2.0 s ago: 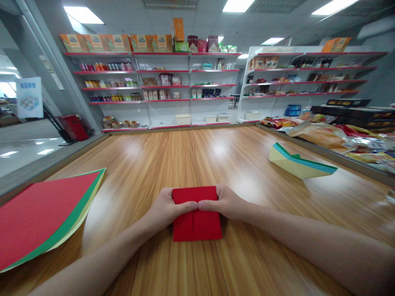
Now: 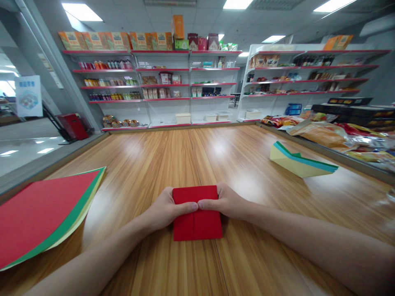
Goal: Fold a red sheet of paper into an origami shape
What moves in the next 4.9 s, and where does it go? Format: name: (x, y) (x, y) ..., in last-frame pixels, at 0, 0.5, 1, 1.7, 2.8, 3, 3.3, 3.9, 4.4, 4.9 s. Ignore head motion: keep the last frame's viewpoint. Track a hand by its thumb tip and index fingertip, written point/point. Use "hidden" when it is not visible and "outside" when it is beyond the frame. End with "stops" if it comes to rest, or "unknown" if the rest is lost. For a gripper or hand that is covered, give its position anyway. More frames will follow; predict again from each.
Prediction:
folded red paper: (197, 213) (197, 213) (197, 213) (197, 213) (190, 195) (190, 193) (189, 192) (193, 181) stops
left hand: (199, 206)/(200, 204) (200, 207)/(200, 205) (200, 206)/(200, 204) (199, 206)/(198, 205) (188, 189)/(191, 190) (182, 180)/(189, 187) (173, 172)/(184, 180) (194, 191)/(194, 200) (199, 201)/(198, 207) (200, 201)/(199, 206)
right hand: (199, 208)/(198, 208) (200, 208)/(199, 208) (200, 209)/(199, 207) (200, 210)/(199, 208) (198, 198)/(203, 208) (200, 191)/(203, 202) (199, 193)/(203, 209) (199, 193)/(205, 206) (197, 200)/(201, 208) (197, 201)/(201, 208)

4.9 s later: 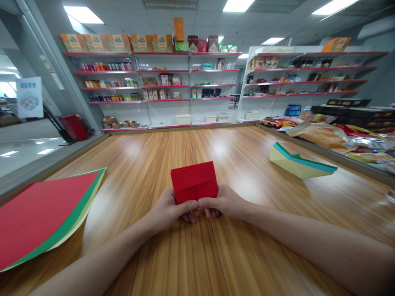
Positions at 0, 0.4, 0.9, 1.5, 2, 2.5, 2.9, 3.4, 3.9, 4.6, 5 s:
folded red paper: (194, 183) (195, 183) (178, 172) (196, 196) (195, 197) (188, 208) (189, 227) (195, 178) (190, 190) (191, 196) (189, 194)
left hand: (200, 202)/(199, 207) (200, 202)/(198, 208) (179, 179)/(177, 185) (172, 178)/(166, 169) (189, 198)/(188, 172) (183, 191)/(190, 185) (187, 196)/(195, 186) (195, 205)/(193, 174) (186, 200)/(191, 184) (183, 193)/(183, 171) (184, 194)/(185, 176)
right hand: (197, 202)/(201, 209) (197, 201)/(201, 209) (197, 198)/(197, 170) (197, 198)/(199, 166) (201, 192)/(199, 175) (204, 194)/(195, 194) (204, 197)/(193, 199) (206, 187)/(202, 185) (201, 207)/(197, 203) (197, 218)/(181, 198) (196, 221)/(181, 198)

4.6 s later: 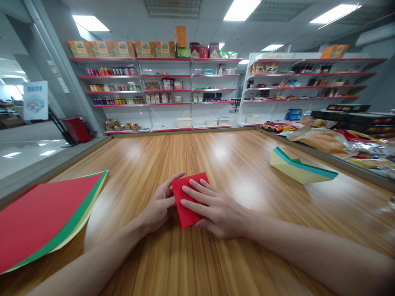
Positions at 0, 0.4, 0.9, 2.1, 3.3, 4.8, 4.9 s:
folded red paper: (192, 200) (191, 197) (190, 195) (192, 189) (195, 195) (191, 218) (192, 219)
left hand: (184, 197)/(184, 174) (185, 198)/(186, 179) (188, 199)/(188, 178) (185, 196)/(184, 191) (181, 189)/(186, 190) (189, 198)/(192, 202) (191, 200)/(192, 204)
right hand: (198, 222)/(182, 202) (196, 225)/(183, 201) (202, 211)/(185, 198) (202, 196)/(198, 185) (207, 182)/(198, 187) (199, 207)/(200, 209) (199, 208)/(202, 211)

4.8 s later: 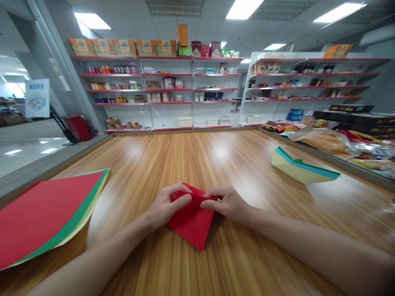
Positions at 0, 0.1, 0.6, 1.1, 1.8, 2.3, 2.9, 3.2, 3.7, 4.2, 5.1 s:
left hand: (192, 196)/(194, 200) (193, 198)/(195, 202) (188, 189)/(184, 206) (190, 193)/(197, 199) (191, 195)/(195, 202) (192, 192)/(190, 209) (193, 193)/(193, 203) (193, 192)/(194, 200) (193, 192)/(194, 200) (194, 193)/(194, 202) (191, 191)/(187, 209)
right hand: (201, 205)/(203, 207) (201, 206)/(204, 209) (204, 197)/(209, 210) (204, 195)/(207, 205) (206, 196)/(210, 207) (209, 194)/(217, 208) (207, 192)/(214, 206) (205, 194)/(211, 205) (205, 193)/(209, 205) (205, 192)/(209, 207) (207, 194)/(214, 209)

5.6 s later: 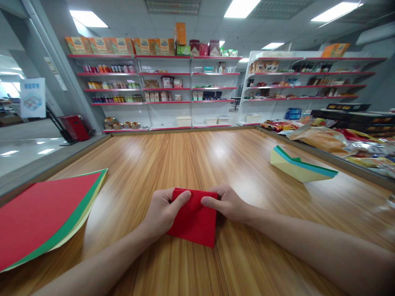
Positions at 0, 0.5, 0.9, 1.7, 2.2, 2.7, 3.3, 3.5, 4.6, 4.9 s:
left hand: (190, 193)/(188, 209) (191, 193)/(191, 209) (190, 192)/(187, 209) (190, 190)/(182, 209) (188, 190)/(185, 207) (192, 194)/(186, 212) (194, 200)/(194, 210) (194, 200)/(194, 210) (190, 192)/(186, 207) (189, 192)/(185, 210)
right hand: (203, 201)/(207, 211) (204, 197)/(209, 215) (204, 195)/(211, 211) (205, 191)/(213, 209) (205, 192)/(211, 209) (201, 202)/(209, 217) (200, 211)/(212, 218) (200, 211)/(213, 219) (204, 193)/(211, 212) (204, 195)/(212, 214)

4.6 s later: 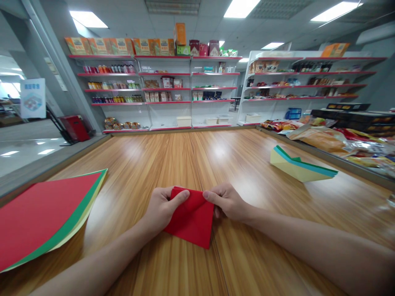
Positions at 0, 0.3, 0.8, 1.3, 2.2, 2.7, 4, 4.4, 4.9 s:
folded red paper: (191, 217) (191, 218) (192, 218) (192, 218) (192, 221) (191, 237) (197, 226) (193, 190) (193, 182)
left hand: (189, 192)/(186, 207) (188, 192)/(185, 209) (192, 195)/(193, 206) (192, 194)/(192, 205) (190, 194)/(185, 209) (190, 209)/(181, 223) (190, 198)/(186, 213) (179, 180)/(181, 193) (185, 184)/(185, 190)
right hand: (204, 193)/(211, 211) (204, 195)/(212, 213) (204, 194)/(211, 214) (205, 190)/(212, 213) (207, 199)/(221, 216) (210, 231)/(226, 242) (202, 196)/(202, 209) (214, 171)/(207, 186) (195, 202)/(201, 216)

